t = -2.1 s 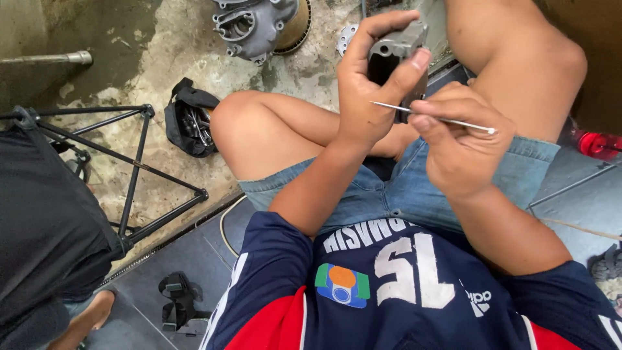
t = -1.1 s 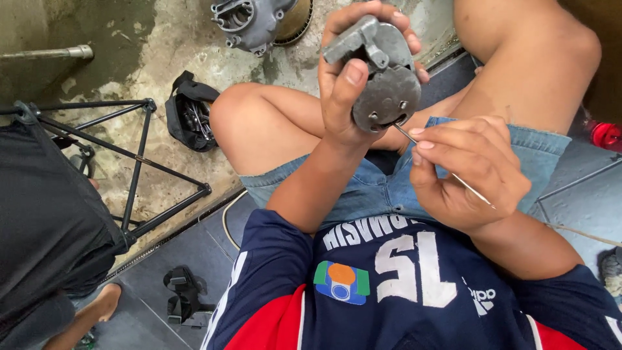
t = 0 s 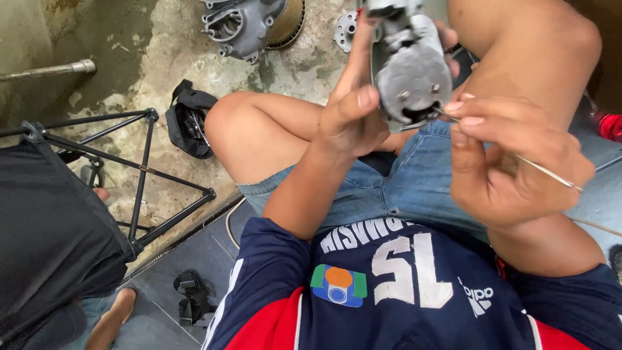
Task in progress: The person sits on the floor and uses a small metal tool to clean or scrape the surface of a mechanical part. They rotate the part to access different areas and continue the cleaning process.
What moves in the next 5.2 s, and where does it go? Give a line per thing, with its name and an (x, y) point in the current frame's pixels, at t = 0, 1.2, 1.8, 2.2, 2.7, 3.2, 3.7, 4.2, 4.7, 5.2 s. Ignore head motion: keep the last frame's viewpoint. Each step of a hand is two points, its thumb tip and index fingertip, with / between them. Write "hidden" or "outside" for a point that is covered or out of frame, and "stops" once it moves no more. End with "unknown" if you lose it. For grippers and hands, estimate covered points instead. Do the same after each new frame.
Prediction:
gray metal gear selector housing: (410, 64) (408, 81) (407, 75) (403, 80) (402, 85) (405, 82) (413, 78) (410, 80) (411, 87) (409, 86)
thin metal pick with looped end: (509, 152) (492, 182) (499, 189) (478, 189) (488, 183) (490, 177) (526, 162) (512, 156) (520, 157) (512, 153)
left hand: (376, 94)/(403, 10) (374, 131)/(414, 6) (374, 125)/(409, 2) (374, 129)/(404, 6) (378, 131)/(409, 11) (386, 125)/(406, 7) (386, 129)/outside (387, 124)/(404, 0) stops
right hand: (461, 121)/(475, 122) (446, 159)/(453, 156) (461, 165)/(477, 171) (443, 162)/(451, 164) (447, 155)/(454, 159) (453, 144)/(458, 151) (483, 135)/(494, 138) (467, 128)/(477, 133) (473, 129)/(485, 136) (465, 126)/(474, 134)

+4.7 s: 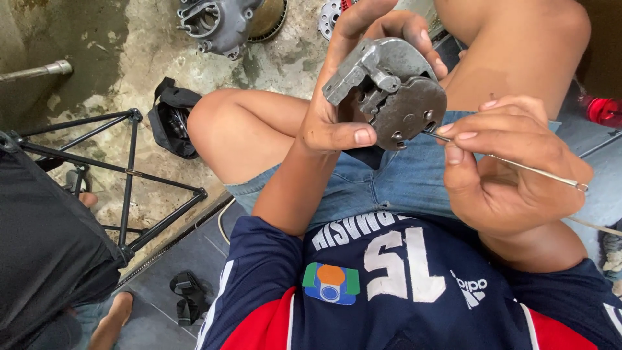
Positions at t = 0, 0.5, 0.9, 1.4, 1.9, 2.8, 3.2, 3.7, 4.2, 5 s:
gray metal gear selector housing: (392, 92) (390, 91) (390, 90) (402, 46) (398, 42) (394, 73) (364, 93) (369, 101) (373, 88) (361, 79)
thin metal pick with looped end: (505, 160) (497, 156) (518, 142) (425, 158) (426, 161) (495, 181) (471, 201) (448, 185) (439, 166) (498, 172)
left hand: (369, 132)/(382, 1) (367, 132)/(384, 0) (367, 129)/outside (408, 74)/outside (399, 67)/outside (364, 103)/outside (358, 92)/(345, 9) (378, 106)/(356, 20) (385, 83)/(367, 17) (372, 69)/(350, 11)
right hand: (457, 132)/(470, 139) (450, 129)/(460, 137) (464, 127)/(481, 126) (409, 146)/(415, 155) (411, 153)/(416, 155) (469, 163)/(482, 162) (439, 180)/(448, 182) (413, 161)/(416, 161) (413, 138)/(408, 141) (447, 149)/(450, 143)

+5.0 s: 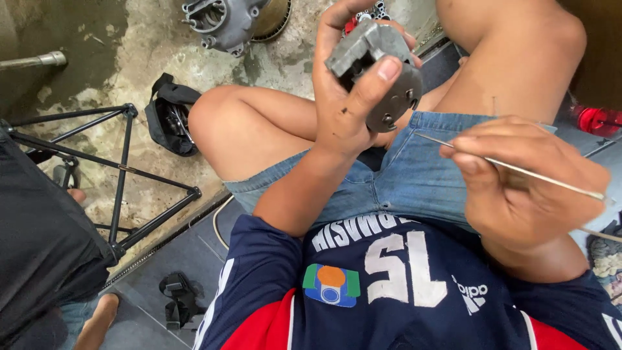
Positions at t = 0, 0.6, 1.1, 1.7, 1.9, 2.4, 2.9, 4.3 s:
gray metal gear selector housing: (379, 74) (389, 69) (374, 70) (381, 85) (382, 87) (383, 74) (386, 76) (382, 68)
thin metal pick with looped end: (511, 167) (454, 134) (491, 143) (451, 162) (463, 157) (459, 152) (455, 152) (431, 144)
left hand: (392, 64)/(371, 7) (401, 54)/(378, 13) (376, 57)/(366, 11) (392, 79)/(376, 12) (393, 83)/(377, 11) (390, 62)/(381, 7) (394, 69)/(384, 7) (399, 58)/(380, 5)
right hand: (461, 144)/(463, 139) (425, 135)/(420, 128) (451, 127)/(470, 128) (420, 138)/(425, 143) (430, 131)/(437, 136) (424, 132)/(433, 137) (421, 131)/(427, 134) (407, 125)/(411, 126)

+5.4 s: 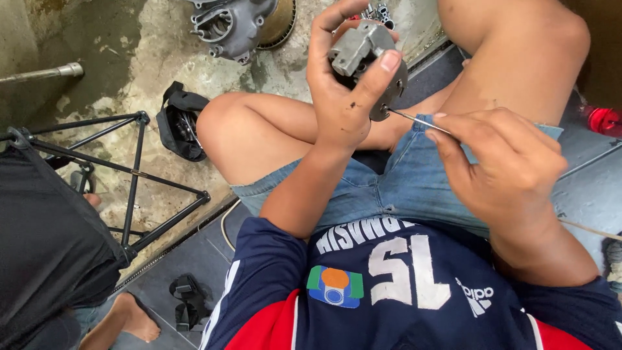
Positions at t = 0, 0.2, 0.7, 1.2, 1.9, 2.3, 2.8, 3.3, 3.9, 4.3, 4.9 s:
gray metal gear selector housing: (369, 64) (364, 62) (373, 61) (373, 63) (376, 65) (379, 63) (338, 64) (354, 39) (356, 40) (361, 61) (364, 71)
thin metal pick with looped end: (428, 124) (414, 117) (406, 114) (400, 114) (403, 113) (404, 120) (419, 127) (406, 110) (414, 51) (414, 84) (419, 103)
left hand: (391, 54)/(363, 9) (397, 59)/(357, 10) (414, 60)/(376, 13) (414, 63)/(376, 16) (419, 66)/(376, 17) (415, 68)/(383, 17) (338, 44)/(343, 32) (318, 31)/(342, 12) (343, 42)/(333, 18) (338, 82)/(333, 50) (282, 112)/(321, 58)
right hand: (432, 122)/(438, 120) (428, 120)/(441, 126) (421, 109)/(420, 117) (416, 109)/(430, 131) (409, 108)/(425, 127) (412, 115)/(421, 132) (436, 126)/(435, 134) (418, 115)/(416, 110) (421, 58)/(427, 58) (417, 87)/(424, 86) (424, 105)/(427, 100)

